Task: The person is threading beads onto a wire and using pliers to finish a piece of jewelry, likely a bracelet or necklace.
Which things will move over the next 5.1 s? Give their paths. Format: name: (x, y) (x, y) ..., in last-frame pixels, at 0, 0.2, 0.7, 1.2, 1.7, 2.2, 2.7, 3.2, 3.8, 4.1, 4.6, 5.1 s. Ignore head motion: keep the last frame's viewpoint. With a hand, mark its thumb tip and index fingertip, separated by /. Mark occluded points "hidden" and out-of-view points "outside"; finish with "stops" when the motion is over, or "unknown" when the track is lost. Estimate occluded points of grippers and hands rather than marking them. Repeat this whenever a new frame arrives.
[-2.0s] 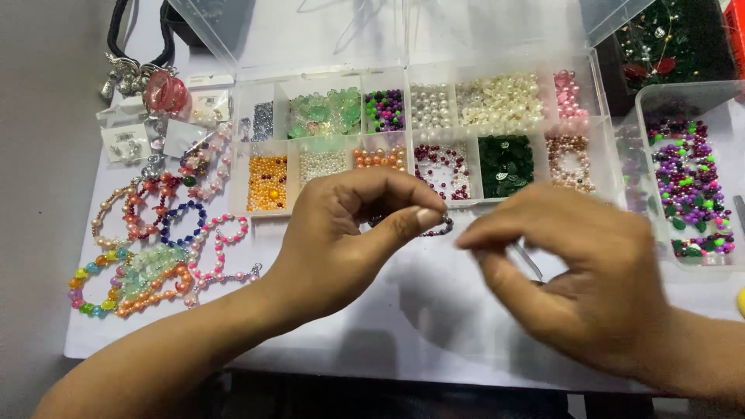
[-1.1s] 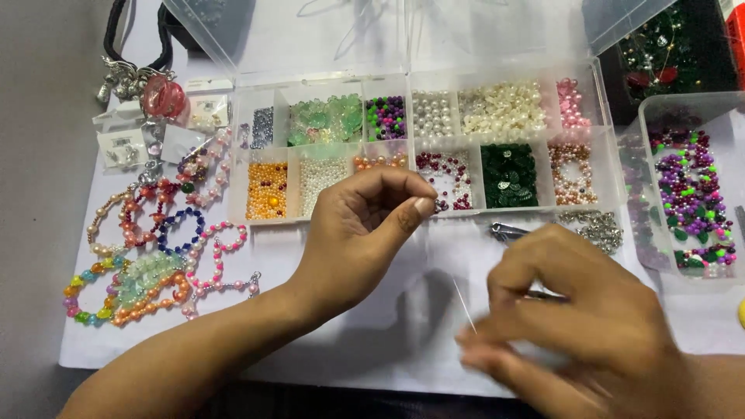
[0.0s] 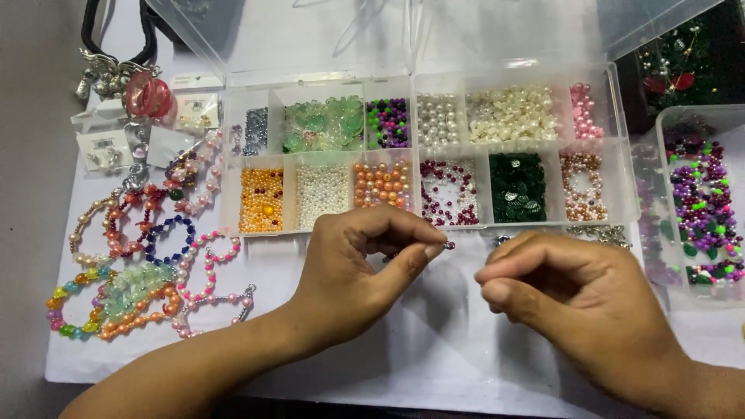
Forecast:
maroon and silver beaded bracelet: (442, 246) (441, 249) (444, 254) (444, 259) (450, 277) hidden hidden hidden (419, 264) (422, 266) (428, 270) (431, 284)
left hand: (434, 247)/(440, 243) (434, 250)/(440, 246) (435, 251)/(428, 244) (434, 256)/(404, 242) (443, 272)/(415, 244) (441, 281)/(452, 287) (462, 300)/(462, 298) (456, 298)/(456, 299) (436, 263)/(418, 233) (437, 262)/(434, 231) (444, 267)/(448, 252) (452, 288)/(457, 271)
right hand: (488, 291)/(488, 288) (479, 286)/(475, 281) (484, 301)/(502, 281) (480, 315)/(508, 299) (474, 305)/(485, 276) (459, 305)/(443, 249) (461, 296)/(447, 266) (463, 293)/(455, 277) (507, 324)/(513, 319) (628, 371)/(623, 349) (483, 299)/(491, 291) (492, 266)/(492, 260)

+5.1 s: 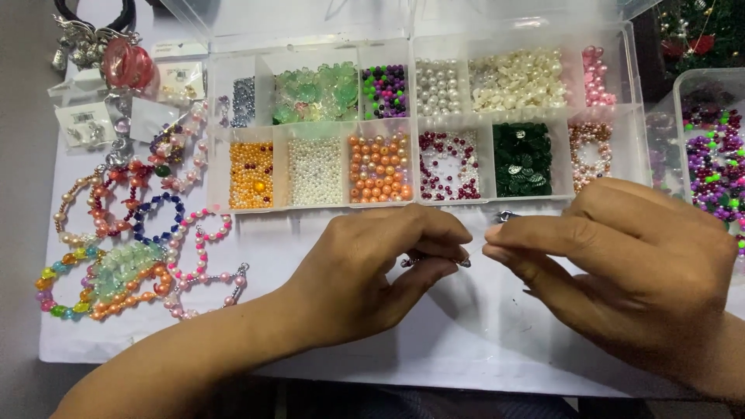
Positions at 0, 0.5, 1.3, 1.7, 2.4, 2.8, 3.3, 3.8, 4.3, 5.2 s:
maroon and silver beaded bracelet: (433, 260) (430, 260) (412, 263) (408, 278) (473, 302) (436, 237) (434, 218) (438, 218) (441, 219) (420, 232)
left hand: (456, 263)/(462, 244) (456, 266)/(464, 244) (459, 273)/(461, 270) (460, 293)/(462, 293) (457, 306)/(469, 306) (432, 231)/(435, 222) (423, 216)/(429, 204) (431, 222)/(439, 207) (433, 225)/(447, 206) (440, 234)/(446, 229)
right hand: (498, 240)/(499, 233) (489, 237)/(501, 229) (529, 275)/(527, 255) (573, 284)/(563, 261) (486, 204)/(495, 207) (500, 245)/(483, 242) (435, 278)/(432, 232) (433, 274)/(431, 273) (440, 290)/(448, 286) (572, 349)/(600, 337)

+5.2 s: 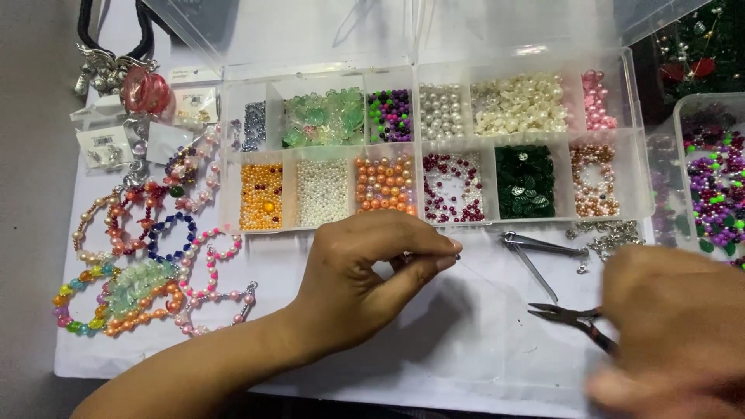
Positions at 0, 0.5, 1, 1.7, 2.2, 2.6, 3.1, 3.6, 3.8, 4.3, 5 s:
maroon and silver beaded bracelet: (428, 256) (424, 248) (428, 258) (434, 265) (437, 271) (442, 269) (439, 267) (438, 277) (468, 292) hidden hidden
left hand: (447, 258)/(454, 253) (443, 251)/(447, 247) (451, 273)/(450, 265) (454, 282)/(450, 274) (452, 281)/(440, 276) (445, 273)/(437, 266) (447, 274)/(440, 268) (456, 286)/(455, 288) (461, 294)/(459, 298) (459, 286)/(456, 291) (458, 294)/(462, 295)
right hand: (580, 376)/(608, 364) (626, 322)/(621, 315) (497, 278)/(498, 281) (487, 284)/(490, 282) (478, 293)/(479, 289) (494, 290)/(499, 284) (491, 289)/(498, 283) (466, 308)/(477, 295) (468, 316)/(469, 258) (466, 314)/(463, 263) (467, 314)/(445, 244)

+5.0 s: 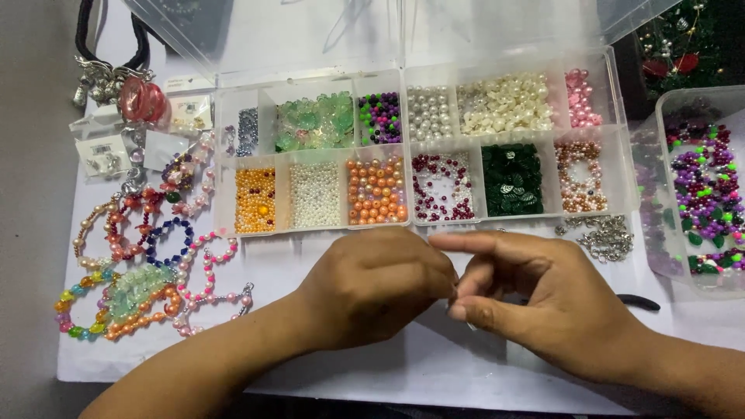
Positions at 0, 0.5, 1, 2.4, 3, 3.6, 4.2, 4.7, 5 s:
left hand: (443, 291)/(447, 292) (434, 301)/(453, 294) (433, 288)/(441, 294) (435, 299)/(445, 300) (427, 275)/(432, 284) (424, 280)/(433, 286) (437, 287)/(435, 286) (443, 291)/(443, 276) (446, 294)/(452, 289)
right hand: (456, 312)/(434, 244) (453, 316)/(446, 280) (458, 306)/(452, 260) (447, 319)/(437, 266) (519, 279)/(487, 229) (470, 299)/(462, 273) (513, 256)/(501, 257) (587, 255)/(556, 256) (584, 266)/(557, 277)

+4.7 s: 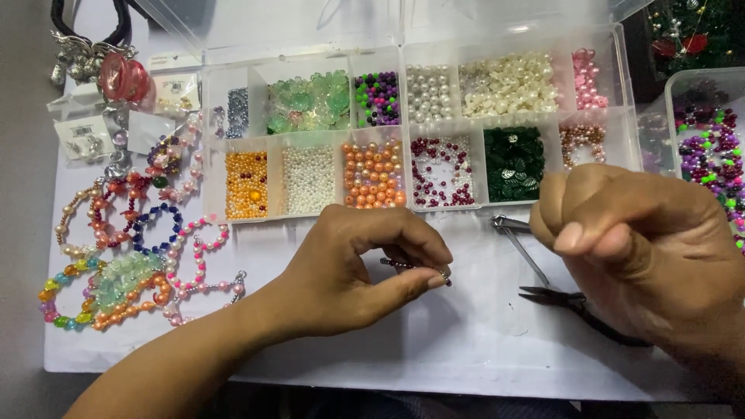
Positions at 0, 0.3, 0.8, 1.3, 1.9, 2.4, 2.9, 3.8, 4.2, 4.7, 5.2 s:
maroon and silver beaded bracelet: (407, 265) (407, 266) (409, 266) (422, 294) (404, 264) (405, 276) (410, 279) (403, 256) (372, 247) (362, 247) (362, 245)
silver nail clipper: (514, 230) (514, 230) (514, 230) (514, 230) (514, 230) (514, 230) (514, 230) (514, 230) (514, 230) (503, 244) (483, 266)
left hand: (444, 279)/(445, 264) (448, 282)/(454, 278) (442, 278)/(451, 275) (438, 281)/(447, 284) (442, 276)/(449, 274) (452, 292)/(449, 293) (449, 295)/(449, 297) (441, 270)/(441, 269) (420, 244)/(432, 228) (417, 242)/(426, 237) (416, 242)/(425, 237)
right hand: (603, 242)/(567, 242) (598, 253)/(568, 264) (482, 282)/(474, 272) (489, 280)/(472, 264) (483, 275)/(469, 259) (476, 281)/(466, 264) (484, 281)/(468, 271) (549, 256)/(534, 239) (547, 257)/(553, 251) (506, 252)/(504, 229) (496, 265)/(498, 239)

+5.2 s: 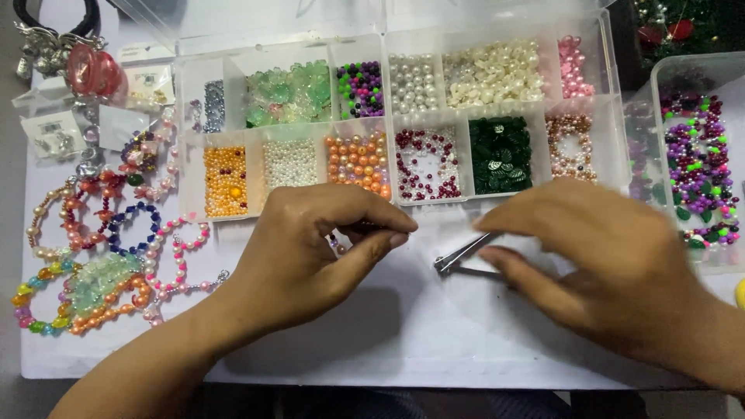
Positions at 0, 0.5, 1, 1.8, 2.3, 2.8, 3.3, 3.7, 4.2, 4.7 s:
maroon and silver beaded bracelet: (345, 239) (343, 238) (334, 236) (360, 262) (370, 271) (371, 271) (378, 252) (387, 254) (384, 275) (384, 257)
silver nail clipper: (468, 257) (470, 258) (468, 269) (462, 255) (454, 258) (452, 262) (462, 234) (472, 233) (484, 232) (484, 232)
left hand: (400, 234)/(409, 229) (403, 232)/(407, 226) (391, 230)/(394, 227) (400, 257)/(408, 259) (412, 264)/(415, 268) (413, 265)/(416, 271) (391, 248)/(391, 247) (372, 256)/(375, 252) (370, 261)/(390, 249) (358, 265)/(360, 259)
right hand: (482, 257)/(484, 230) (528, 248)/(526, 240) (496, 280)/(485, 249) (462, 268)/(460, 252) (449, 273)/(440, 247) (447, 276)/(458, 257) (459, 249)/(474, 234) (462, 240)/(440, 226) (444, 368)/(431, 279) (541, 354)/(539, 336)

